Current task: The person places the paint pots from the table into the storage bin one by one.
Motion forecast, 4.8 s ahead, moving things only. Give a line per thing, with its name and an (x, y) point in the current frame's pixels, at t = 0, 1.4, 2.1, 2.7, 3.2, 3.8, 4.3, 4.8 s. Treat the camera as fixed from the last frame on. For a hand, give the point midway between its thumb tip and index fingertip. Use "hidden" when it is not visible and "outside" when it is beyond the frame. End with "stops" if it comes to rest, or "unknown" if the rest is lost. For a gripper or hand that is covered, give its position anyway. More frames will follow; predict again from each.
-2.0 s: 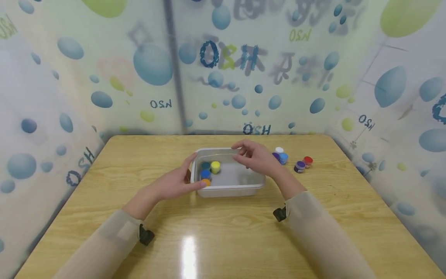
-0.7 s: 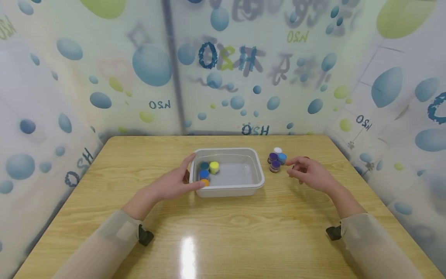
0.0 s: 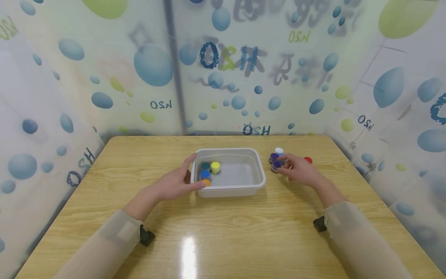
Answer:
purple-lidded paint pot: (276, 167) (272, 161) (247, 163) (229, 164) (217, 168) (217, 174) stops
right hand: (273, 166) (269, 162) (245, 164) (226, 165) (213, 168) (212, 174) stops

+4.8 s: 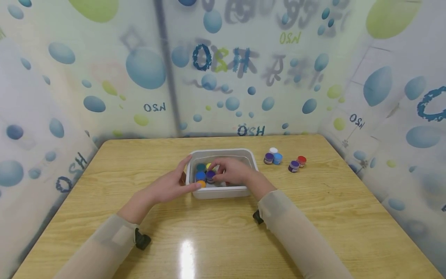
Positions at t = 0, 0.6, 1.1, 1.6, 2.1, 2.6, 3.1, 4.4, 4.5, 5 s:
purple-lidded paint pot: (294, 167) (294, 167) (294, 167) (294, 167) (294, 167) (293, 167) (290, 173) (244, 166) (239, 167) (221, 173)
right hand: (207, 175) (216, 165) (254, 163) (287, 168) (291, 165) (289, 166) (286, 173) (241, 168) (236, 169) (217, 174)

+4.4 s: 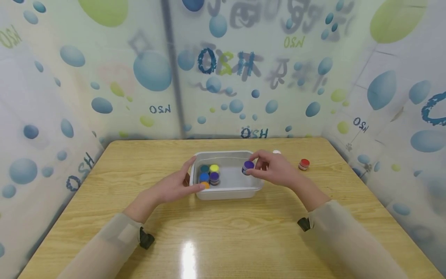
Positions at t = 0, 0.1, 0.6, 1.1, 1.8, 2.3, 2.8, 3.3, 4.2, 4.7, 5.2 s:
purple-lidded paint pot: (248, 167) (243, 169) (225, 174) (220, 178) (220, 182) (217, 184) stops
right hand: (245, 169) (239, 170) (221, 176) (215, 179) (215, 183) (215, 183) (215, 182) (218, 174) (262, 168) (288, 164) (303, 160)

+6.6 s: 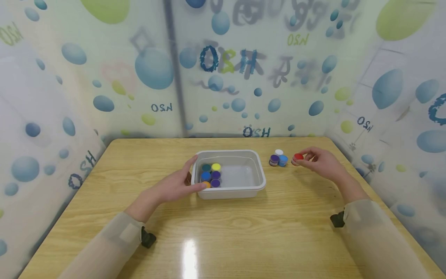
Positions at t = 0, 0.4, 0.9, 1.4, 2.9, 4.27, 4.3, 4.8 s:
red-lidded paint pot: (298, 159) (281, 159) (258, 160) (234, 159) (228, 168) stops
right hand: (293, 159) (278, 160) (254, 161) (230, 160) (222, 170) (223, 164) (223, 163) (265, 148)

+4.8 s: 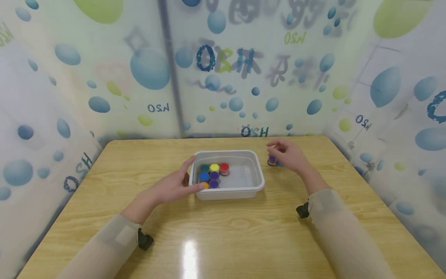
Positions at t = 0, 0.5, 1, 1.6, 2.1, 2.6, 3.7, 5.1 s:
light blue paint pot: (280, 164) (280, 164) (280, 160) (282, 157) (264, 157) (240, 162) (225, 174) (224, 177)
right hand: (263, 148) (280, 156) (279, 160) (281, 156) (262, 157) (239, 163) (223, 174) (223, 172)

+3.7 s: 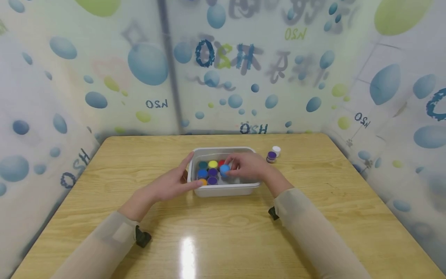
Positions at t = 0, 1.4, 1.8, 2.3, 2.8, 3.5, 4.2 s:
right hand: (222, 171) (222, 169) (235, 150) (267, 156) (274, 156) (267, 158) (270, 165)

